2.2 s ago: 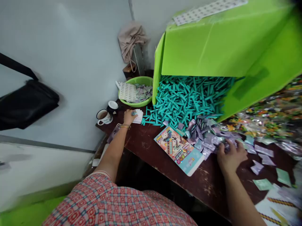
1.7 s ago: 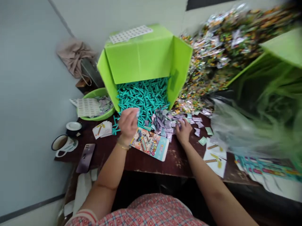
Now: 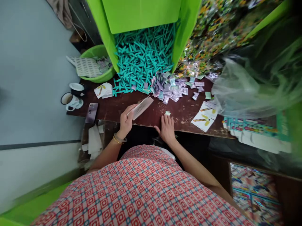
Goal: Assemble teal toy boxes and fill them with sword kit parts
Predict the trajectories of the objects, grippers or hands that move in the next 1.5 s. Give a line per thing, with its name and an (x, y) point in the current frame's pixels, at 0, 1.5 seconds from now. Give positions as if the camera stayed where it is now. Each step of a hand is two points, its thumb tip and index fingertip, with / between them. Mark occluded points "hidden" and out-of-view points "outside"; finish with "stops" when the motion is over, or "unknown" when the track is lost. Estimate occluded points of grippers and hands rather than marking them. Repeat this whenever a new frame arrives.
teal printed toy box: (141, 108) (157, 107)
left hand: (133, 110)/(139, 106) (69, 106)/(71, 109)
right hand: (157, 125)/(162, 116) (173, 112)/(173, 109)

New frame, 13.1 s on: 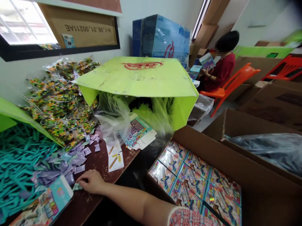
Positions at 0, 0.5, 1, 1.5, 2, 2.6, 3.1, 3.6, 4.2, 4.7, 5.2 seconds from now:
teal printed toy box: (43, 206) (43, 206) (43, 206) (43, 206) (43, 206) (43, 206) (49, 210) outside outside outside outside
small pale green packet: (77, 186) (77, 187) (72, 191) (73, 203) (67, 204) (70, 194) (68, 201) (68, 201) (65, 206) outside hidden
right hand: (79, 183)/(75, 184) (83, 180)/(78, 181) (84, 179)/(80, 182) (87, 183)/(89, 180) (84, 185)/(85, 183) (85, 182)/(81, 183) (105, 177)/(105, 170) (96, 199)/(95, 193) (71, 221)/(69, 213) (89, 221)/(84, 221) (83, 200)/(81, 191)

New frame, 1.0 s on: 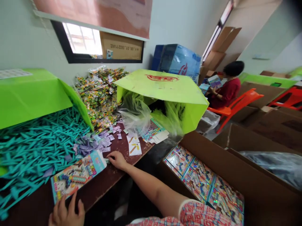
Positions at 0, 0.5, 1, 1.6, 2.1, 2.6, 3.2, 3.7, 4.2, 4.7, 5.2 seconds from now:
teal printed toy box: (79, 175) (79, 175) (79, 175) (79, 175) (84, 174) (70, 186) (64, 213) (66, 207) (54, 223) (57, 203) (54, 204)
small pale green packet: (107, 161) (106, 170) (104, 168) (105, 162) (105, 165) (105, 165) (103, 168) (112, 189) hidden hidden hidden
white instruction card with yellow picture: (135, 149) (135, 149) (135, 149) (135, 149) (135, 149) (135, 149) (135, 149) (135, 149) (135, 149) (136, 152) (129, 163)
left hand: (80, 200)/(78, 190) outside outside outside (105, 183)/(102, 173) (88, 183)/(92, 174) outside/(59, 219) outside/(58, 218) outside (88, 206)/(86, 200) (110, 198)/(113, 193)
right hand: (109, 158)/(106, 159) (112, 161)/(111, 161) (110, 161)/(109, 162) (110, 160)/(106, 161) (125, 160)/(124, 156) (119, 175)/(117, 171) (104, 183)/(101, 178) (116, 188)/(111, 188) (113, 169)/(111, 163) (132, 166)/(132, 158) (135, 158)/(132, 158)

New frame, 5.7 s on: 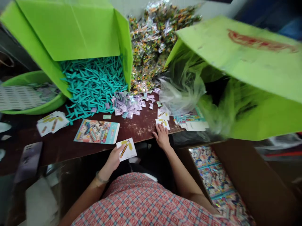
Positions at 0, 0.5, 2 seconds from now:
teal printed toy box: (97, 132) (97, 132) (78, 136)
white instruction card with yellow picture: (126, 149) hidden (143, 130)
right hand: (153, 130)/(154, 123) (109, 157)/(104, 142) (141, 141)/(141, 132)

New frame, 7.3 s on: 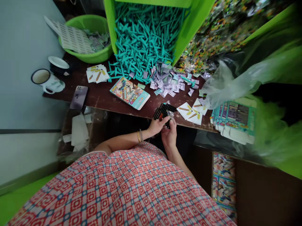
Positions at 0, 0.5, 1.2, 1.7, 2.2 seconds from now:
teal printed toy box: (130, 93) (121, 89) (145, 129) (141, 123) (144, 99)
clear bag of colorful small bricks: (168, 117) (178, 118) (172, 112) hidden hidden
black studded sword base piece: (163, 112) (176, 114) (154, 115) hidden hidden
left hand: (170, 118)/(169, 118) (125, 96)/(129, 96) (135, 106)/(137, 112) (130, 102)/(129, 111) unknown
right hand: (170, 120)/(170, 117) (184, 119)/(189, 113) (163, 124)/(178, 91) (135, 128)/(131, 121) (159, 94)/(156, 93)

